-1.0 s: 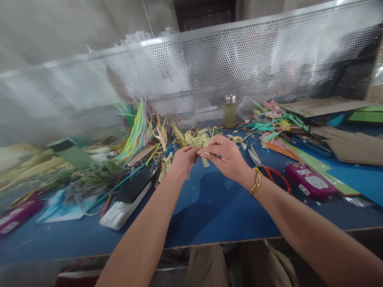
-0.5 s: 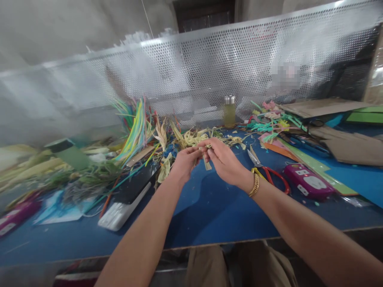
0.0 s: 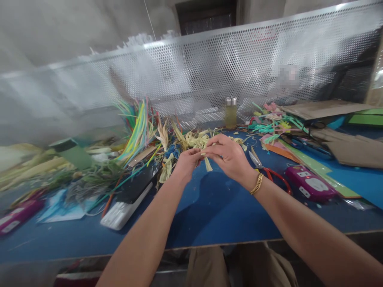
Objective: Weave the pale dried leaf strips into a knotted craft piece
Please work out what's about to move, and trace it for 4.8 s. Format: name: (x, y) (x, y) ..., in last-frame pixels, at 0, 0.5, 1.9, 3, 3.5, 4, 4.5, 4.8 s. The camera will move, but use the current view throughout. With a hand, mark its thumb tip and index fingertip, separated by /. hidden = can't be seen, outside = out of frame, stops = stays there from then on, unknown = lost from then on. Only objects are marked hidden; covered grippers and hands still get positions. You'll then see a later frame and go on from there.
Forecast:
knotted pale dried leaf strips: (203, 154) (207, 153) (211, 153) (216, 164) (216, 165) (208, 158) (210, 156) (213, 158)
left hand: (206, 156)/(204, 155) (209, 152)/(204, 153) (212, 152)/(210, 154) (219, 166)/(215, 167) (221, 163)/(215, 164) (215, 159)/(209, 156) (213, 157)/(212, 156) (216, 159)/(214, 163)
right hand: (207, 154)/(202, 154) (207, 152)/(209, 154) (214, 152)/(216, 149) (218, 141)/(222, 147) (217, 142)/(218, 147) (213, 153)/(215, 156) (218, 149)/(221, 153) (212, 154)/(218, 159)

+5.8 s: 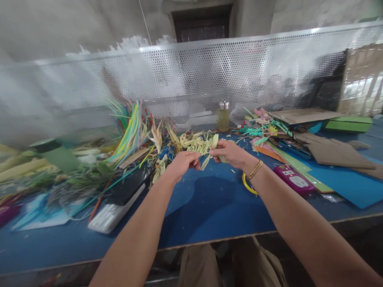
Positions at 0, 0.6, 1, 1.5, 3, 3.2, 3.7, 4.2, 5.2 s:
knotted pale dried leaf strips: (209, 155) (205, 157) (203, 155) (204, 149) (209, 159) (208, 156) (209, 159) (209, 156) (194, 148)
left hand: (201, 153)/(196, 165) (202, 157)/(204, 153) (205, 158)/(203, 157) (208, 155)/(207, 155) (215, 163)/(207, 167) (208, 157)/(206, 161) (210, 157)/(213, 162) (210, 154)/(214, 157) (199, 149)/(200, 146)
right hand: (210, 153)/(212, 151) (208, 160)/(208, 155) (207, 157)/(210, 155) (207, 153)/(211, 155) (204, 156)/(207, 158) (208, 146)/(213, 151) (207, 146)/(215, 152) (214, 141)/(213, 135) (194, 166)/(192, 165)

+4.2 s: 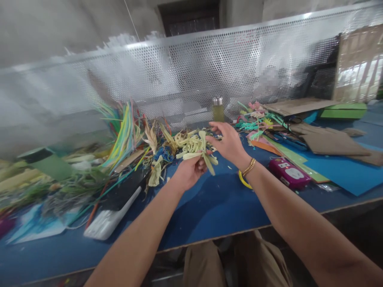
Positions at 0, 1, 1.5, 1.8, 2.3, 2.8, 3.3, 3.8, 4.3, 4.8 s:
knotted pale dried leaf strips: (203, 154) (187, 148) (192, 147) (193, 151) (192, 150) (200, 156) (198, 156) (199, 151) (197, 157) (195, 159)
left hand: (204, 153)/(209, 155) (192, 148)/(193, 144) (194, 149)/(193, 143) (196, 151)/(195, 149) (196, 153)/(193, 151) (205, 160)/(198, 154) (199, 155)/(197, 161) (201, 153)/(196, 148) (202, 159)/(200, 157) (202, 158)/(200, 158)
right hand: (208, 138)/(207, 133) (187, 166)/(185, 166) (198, 150)/(202, 151) (199, 150)/(201, 152) (202, 149)/(204, 152) (199, 145)/(203, 152) (201, 143)/(209, 149) (208, 135)/(210, 129) (194, 157)/(192, 160) (194, 157)/(189, 157)

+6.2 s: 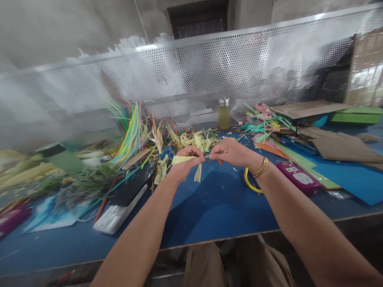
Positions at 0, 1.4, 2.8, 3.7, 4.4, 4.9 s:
knotted pale dried leaf strips: (200, 158) (202, 153) (203, 158) (208, 160) (211, 155) (204, 149)
left hand: (205, 159)/(202, 158) (193, 144)/(194, 143) (207, 159)/(206, 160) (210, 159)/(210, 161) (211, 162)/(212, 159) (208, 155)/(207, 154)
right hand: (209, 157)/(214, 164) (208, 153)/(212, 156) (210, 153)/(211, 155) unknown

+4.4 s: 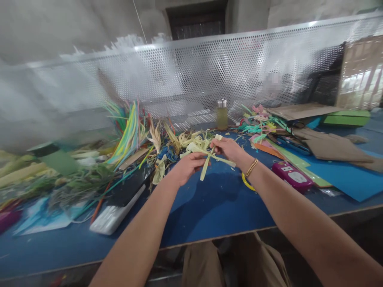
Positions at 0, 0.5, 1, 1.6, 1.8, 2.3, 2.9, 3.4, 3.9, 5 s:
knotted pale dried leaf strips: (209, 155) (203, 149) (202, 151) (203, 151) (202, 150) (202, 147) stops
left hand: (210, 162)/(211, 159) (207, 154)/(206, 154) (207, 155)/(207, 153) (206, 156)/(208, 153) (206, 156)/(206, 153) (203, 154)/(200, 148) (201, 151)/(201, 148) (198, 151)/(198, 150) (203, 152)/(203, 149) (201, 151)/(200, 147)
right hand: (211, 140)/(212, 148) (216, 134)/(211, 141) (214, 140)/(211, 143) (210, 149)/(200, 144) (206, 151)/(203, 149) (206, 148)/(207, 150) (205, 149)/(205, 153) (204, 151)/(203, 154) (205, 149)/(205, 152) (204, 149)/(207, 153)

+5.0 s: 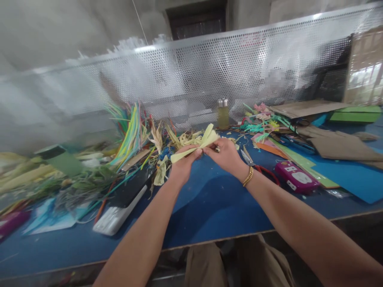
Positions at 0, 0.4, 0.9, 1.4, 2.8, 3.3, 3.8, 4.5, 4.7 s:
left hand: (201, 151)/(199, 148) (196, 148)/(196, 142) (199, 151)/(199, 145) (203, 153)/(204, 154) (196, 149)/(197, 152) (198, 149)/(197, 152) (200, 149)/(201, 149) (204, 150)/(199, 151) (202, 151)/(198, 152)
right hand: (204, 150)/(207, 154) (214, 136)/(217, 144) (206, 149)/(207, 154) (210, 150)/(213, 157) (205, 151)/(203, 151) stops

